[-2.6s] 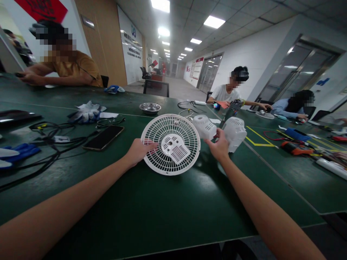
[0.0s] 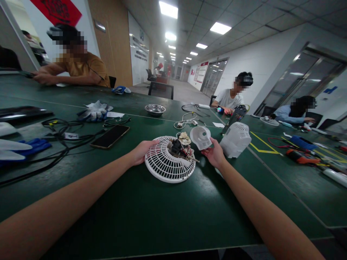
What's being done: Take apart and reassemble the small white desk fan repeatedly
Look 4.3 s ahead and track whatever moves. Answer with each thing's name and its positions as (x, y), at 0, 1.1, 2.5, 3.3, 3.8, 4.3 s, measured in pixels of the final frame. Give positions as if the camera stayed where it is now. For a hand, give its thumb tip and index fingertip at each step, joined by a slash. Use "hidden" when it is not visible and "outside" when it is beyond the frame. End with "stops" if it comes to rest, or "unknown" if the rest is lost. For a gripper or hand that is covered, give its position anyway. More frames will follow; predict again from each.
round white fan grille with motor: (171, 158) (171, 163) (168, 170) (168, 169) (171, 166) (171, 166)
small white vented motor cover: (201, 137) (181, 144) (180, 149) (180, 149) (178, 149) (177, 149)
left hand: (160, 142)/(163, 143) (170, 156)/(172, 138) (172, 162)/(172, 149) (173, 161)/(170, 148) (170, 169)/(172, 131) (172, 168)/(175, 134)
right hand: (210, 138)/(206, 139) (186, 158)/(191, 137) (183, 161)/(186, 139) (181, 160)/(187, 139) (183, 167)/(187, 139) (184, 169)/(185, 140)

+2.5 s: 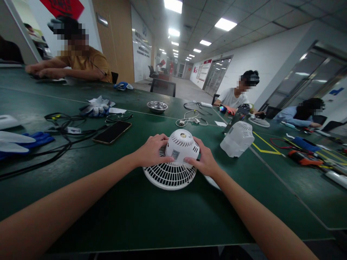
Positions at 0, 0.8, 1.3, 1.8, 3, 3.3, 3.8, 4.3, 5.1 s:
round white fan grille with motor: (170, 167) (170, 166) (174, 164) (173, 164) (174, 156) (175, 156) (179, 145) (179, 147) (176, 146)
small white vented motor cover: (183, 147) (183, 146) (180, 147) (180, 147) (186, 142) (189, 141) (189, 145) (204, 137) (213, 143)
left hand: (174, 159)/(174, 147) (175, 158)/(172, 145) (172, 166)/(175, 128) (175, 165)/(178, 131) (162, 136)/(161, 131) (157, 131)/(159, 132) (165, 138)/(166, 138) (165, 141)/(164, 141) (163, 140)/(163, 140)
right hand: (185, 159)/(189, 137) (184, 158)/(190, 137) (186, 165)/(190, 136) (187, 166)/(188, 137) (187, 156)/(197, 131) (189, 153)/(200, 132) (197, 142)/(185, 146) (203, 143)/(210, 131) (236, 138)/(253, 132)

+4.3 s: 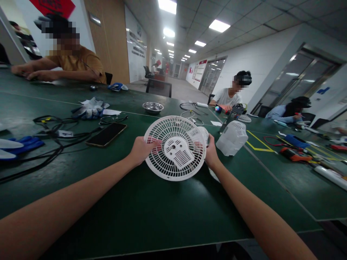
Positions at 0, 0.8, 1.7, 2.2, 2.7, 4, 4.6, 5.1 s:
small white vented motor cover: (199, 137) (209, 142) (209, 142) hidden hidden hidden hidden (207, 129)
large white plastic fan base housing: (232, 138) (232, 137) (232, 123) (227, 129) hidden (232, 134) (236, 132) (234, 137)
right hand: (198, 143)/(206, 131) (230, 138)/(247, 131) (221, 133)/(237, 131) (221, 136)/(236, 132) unknown

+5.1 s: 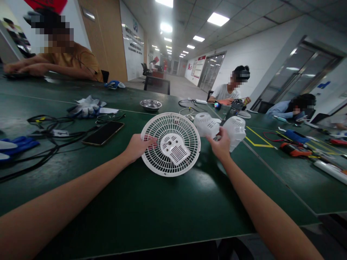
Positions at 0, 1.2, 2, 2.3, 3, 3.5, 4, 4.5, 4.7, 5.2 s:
round white fan grille with motor: (171, 144) (170, 145) (172, 145) (172, 145) (173, 148) (168, 150) (168, 153) (169, 154) (168, 156) (164, 166)
small white vented motor cover: (206, 126) (202, 139) (200, 137) (197, 134) (197, 134) (197, 134) (197, 136) (189, 130) (177, 135) (172, 146)
left hand: (157, 139)/(156, 139) (156, 139)/(156, 139) (157, 139)/(157, 140) (156, 137)/(156, 139) (152, 135)/(157, 137) (151, 134)/(158, 137) (156, 139)/(159, 139) (164, 147)/(166, 135) (166, 153)/(165, 130) (166, 160)/(167, 143)

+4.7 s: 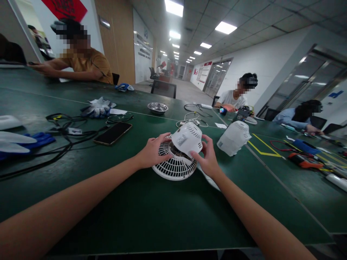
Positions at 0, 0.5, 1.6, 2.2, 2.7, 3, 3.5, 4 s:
round white fan grille with motor: (174, 160) (171, 169) (170, 174) (169, 174) (172, 169) (175, 169) (175, 169) (175, 166)
small white vented motor cover: (187, 139) (183, 150) (183, 151) (183, 152) (185, 152) (181, 152) (182, 153) (182, 150)
left hand: (173, 156)/(173, 134) (173, 163)/(174, 146) (173, 164)/(176, 150) (175, 165)/(175, 150) (171, 154)/(175, 141) (173, 172)/(176, 132) (174, 172)/(180, 138) (176, 169)/(177, 135)
right hand: (191, 152)/(200, 136) (189, 161)/(193, 139) (185, 164)/(191, 137) (184, 166)/(192, 138) (187, 169)/(194, 139) (188, 171)/(191, 142) (188, 173)/(189, 144) (187, 168)/(191, 138)

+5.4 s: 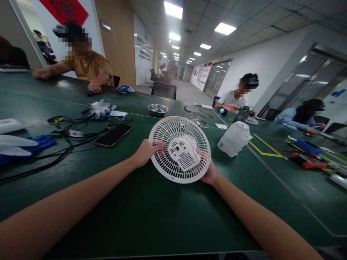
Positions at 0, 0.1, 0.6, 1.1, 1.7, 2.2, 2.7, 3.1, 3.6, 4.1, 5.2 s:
small white vented motor cover: (188, 149) (188, 149) (214, 143) (213, 145) (213, 145) hidden hidden hidden hidden (214, 129) hidden
large white plastic fan base housing: (235, 139) (235, 139) (235, 139) (239, 139) (246, 125) (232, 131) (240, 135) (241, 138) (242, 136) (239, 141) (239, 141)
right hand: (197, 149)/(185, 152) (196, 148)/(186, 150) (212, 148)/(218, 136) (235, 143)/(252, 139) (232, 136)/(246, 136) (225, 139)/(239, 137) (237, 140)/(254, 137) (244, 140)/(260, 136) (242, 138)/(259, 134) (214, 141)/(225, 134) (197, 150)/(190, 146)

